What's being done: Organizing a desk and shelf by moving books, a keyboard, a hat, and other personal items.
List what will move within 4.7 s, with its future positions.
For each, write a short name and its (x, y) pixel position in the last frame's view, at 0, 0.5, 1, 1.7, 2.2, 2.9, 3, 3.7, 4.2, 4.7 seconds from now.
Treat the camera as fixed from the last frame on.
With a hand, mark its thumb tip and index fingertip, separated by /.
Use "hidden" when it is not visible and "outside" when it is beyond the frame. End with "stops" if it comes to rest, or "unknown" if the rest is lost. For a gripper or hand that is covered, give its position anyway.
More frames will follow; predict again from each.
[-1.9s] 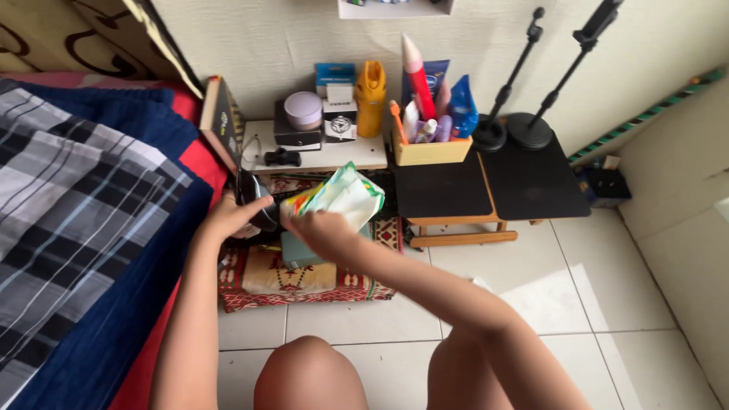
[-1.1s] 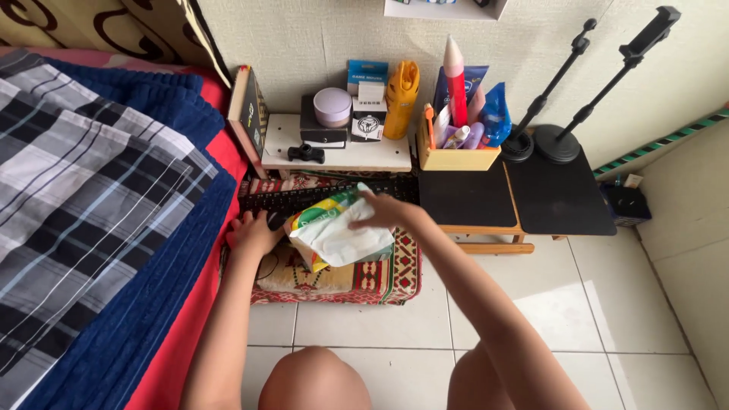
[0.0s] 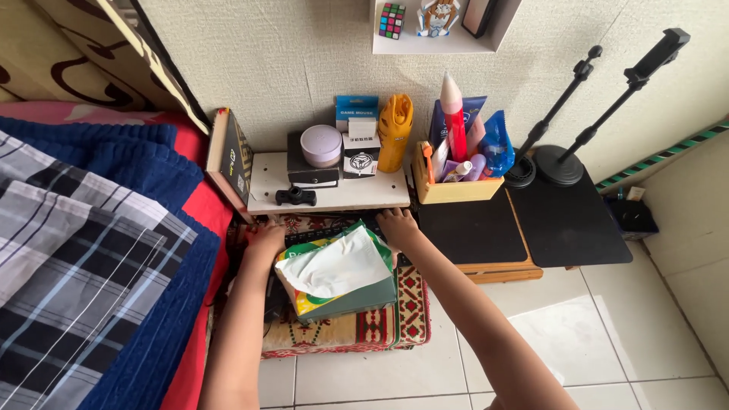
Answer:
green and yellow tissue pack: (334, 266) (334, 266) (334, 266) (334, 266) (334, 266) (342, 333) (339, 331) (330, 338) (329, 332) (324, 328)
black keyboard: (328, 225) (322, 235) (321, 240) (313, 235) (314, 233) (315, 258) (314, 255) (319, 257) (317, 250) (325, 251)
left hand: (283, 237)/(288, 224) (285, 249)/(287, 224) (288, 253)/(285, 218) (287, 239)/(284, 207) (289, 232)/(287, 201) (357, 341)/(376, 281) (352, 343)/(375, 285) (339, 363)/(370, 309) (338, 366)/(367, 310) (348, 364)/(368, 307)
right hand: (385, 234)/(377, 218) (387, 259)/(382, 215) (386, 260)/(381, 210) (381, 267)/(377, 206) (375, 260)/(361, 217) (371, 269)/(354, 249) (374, 266)/(355, 248) (381, 259)/(359, 246) (369, 250)/(349, 239) (293, 265)/(291, 223)

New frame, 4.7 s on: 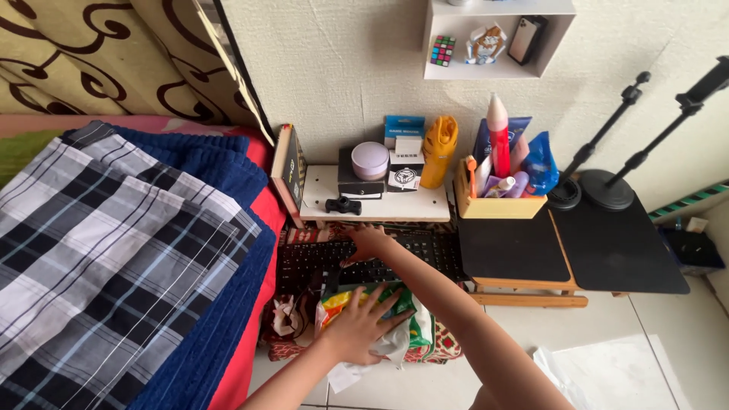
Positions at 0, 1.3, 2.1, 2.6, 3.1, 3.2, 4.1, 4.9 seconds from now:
green and yellow tissue pack: (374, 320) (370, 305) (358, 301) (357, 291) (357, 291) (357, 291) (357, 291) (363, 299)
black keyboard: (370, 257) (367, 185) (530, 245) (575, 258) (571, 251) (573, 253) (575, 251) (583, 260)
left hand: (389, 363)/(411, 310) (374, 346)/(405, 295) (414, 304)/(412, 256) (458, 239)/(442, 232) (460, 246)/(450, 233) (459, 245)/(455, 231) (470, 248)/(468, 237) (335, 303)/(321, 279)
right hand: (340, 268)/(340, 229) (376, 153)/(369, 156) (474, 204)/(482, 209) (533, 225)/(537, 227) (530, 221)/(532, 227) (530, 219)/(534, 227) (520, 222)/(528, 225) (386, 298)/(384, 249)

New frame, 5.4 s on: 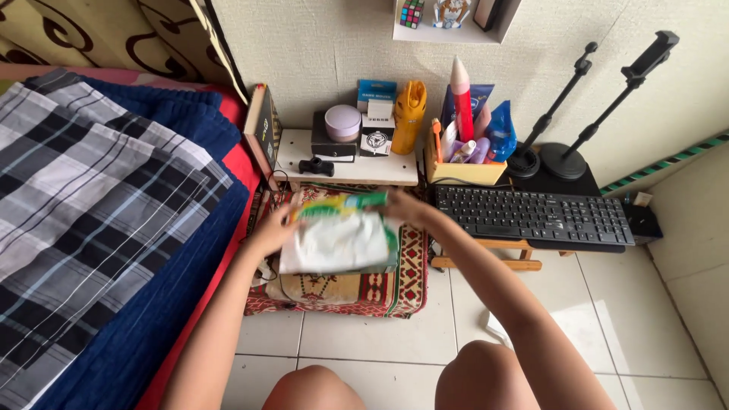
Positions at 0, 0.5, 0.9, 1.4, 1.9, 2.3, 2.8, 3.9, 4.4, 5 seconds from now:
black wired mouse: (280, 224) (280, 224) (280, 224) (280, 224) (280, 224) (280, 224) (280, 224) (283, 227) (305, 189) (387, 161)
green and yellow tissue pack: (337, 229) (376, 212) stops
green rectangular speaker: (370, 266) (370, 266) (370, 266) (360, 263) (373, 207) (373, 167) stops
left hand: (308, 223)/(303, 213) (333, 201)/(335, 206) (339, 261)/(327, 235) (322, 277)/(333, 242) (336, 227)/(344, 180) (325, 191)/(326, 163) (327, 192)/(326, 170) (287, 231)/(271, 211) (277, 187)/(282, 187) (329, 171)/(329, 170)
right hand: (363, 211)/(366, 203) (396, 202)/(411, 194) (370, 227)/(364, 213) (359, 276)/(357, 244) (384, 231)/(390, 193) (394, 192)/(405, 155) (384, 189)/(399, 152) (286, 248)/(292, 225) (282, 201)/(302, 185) (374, 171)/(384, 154)

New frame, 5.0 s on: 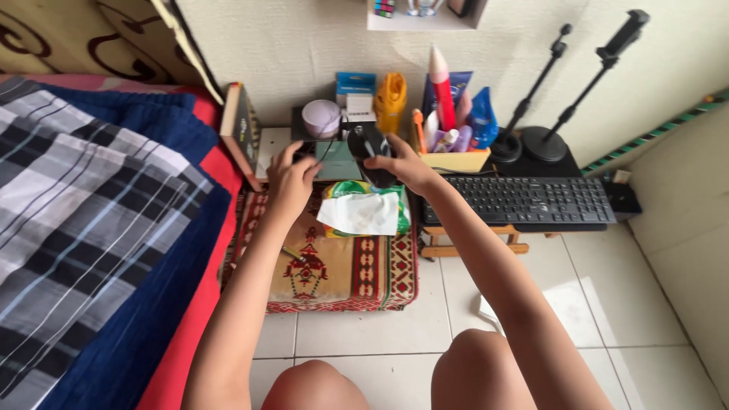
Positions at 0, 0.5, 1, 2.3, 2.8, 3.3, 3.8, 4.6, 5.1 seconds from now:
black wired mouse: (371, 155) (427, 192) (448, 180) (469, 188) stops
crumpled white tissue: (489, 310) (489, 310) (489, 310) (489, 310) (477, 290) (625, 284) outside hidden hidden
left hand: (314, 168)/(313, 167) (296, 210)/(297, 210) (325, 188)/(323, 177) (474, 278)/(474, 276) (465, 277)/(464, 263) (598, 289)/(619, 267) outside outside outside
right hand: (358, 166)/(367, 148) (427, 196)/(433, 185) (445, 180)/(444, 170) (493, 280)/(486, 265) (470, 288)/(467, 283) (639, 285)/(623, 274) outside outside outside

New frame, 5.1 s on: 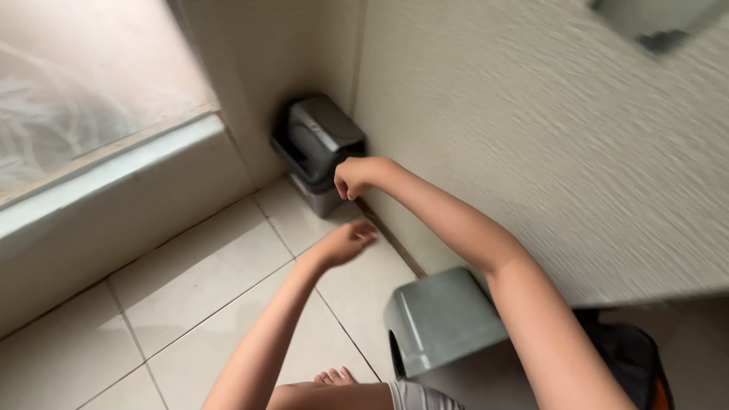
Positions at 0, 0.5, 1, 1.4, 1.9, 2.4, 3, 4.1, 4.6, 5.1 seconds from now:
gray-green plastic stool: (444, 322) (437, 315) (425, 308) (394, 293) (193, 318) outside outside outside outside outside
left hand: (373, 236)/(375, 229) (464, 356)/(457, 268) (455, 335)/(460, 283) (355, 276)/(397, 242) (143, 366)/(168, 307) outside outside outside outside outside
right hand: (349, 193)/(345, 195) (390, 227)/(390, 225) (375, 218)/(380, 220) (349, 210)/(353, 212) (160, 290)/(183, 271) outside/(57, 408) outside outside/(38, 409) outside outside

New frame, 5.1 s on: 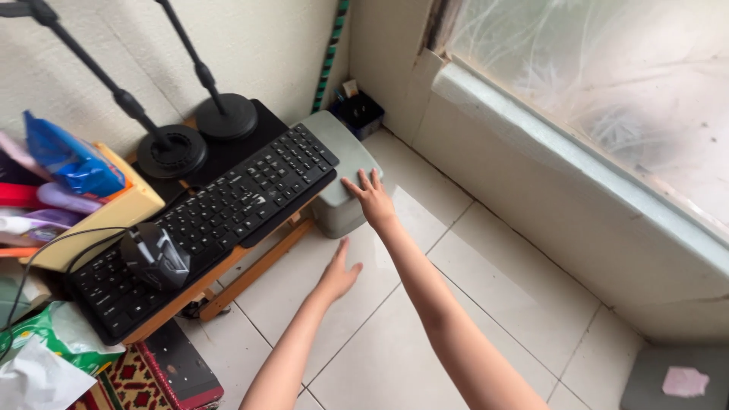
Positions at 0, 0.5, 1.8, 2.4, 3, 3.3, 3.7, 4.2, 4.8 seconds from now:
gray-green plastic stool: (344, 173) (359, 170) stops
white flower hair clip: hidden hidden outside outside (134, 271) (139, 268) outside (142, 218) (228, 140)
small metal nail clipper: hidden hidden outside (92, 362) (225, 220) (224, 241) (176, 263) (224, 201) (263, 160)
left hand: (359, 262)/(346, 238) (323, 285)/(323, 270) outside outside (155, 294)/(112, 260) (157, 287)/(116, 268) (36, 320)/outside (154, 247)/(122, 225) (220, 153)/(220, 145)
right hand: (363, 198)/(341, 178) (351, 248)/(341, 217) outside (88, 378)/(85, 366) (233, 235)/(230, 217) (233, 254)/(228, 238) (188, 279)/(182, 263) (225, 214)/(228, 202) (267, 174)/(268, 163)

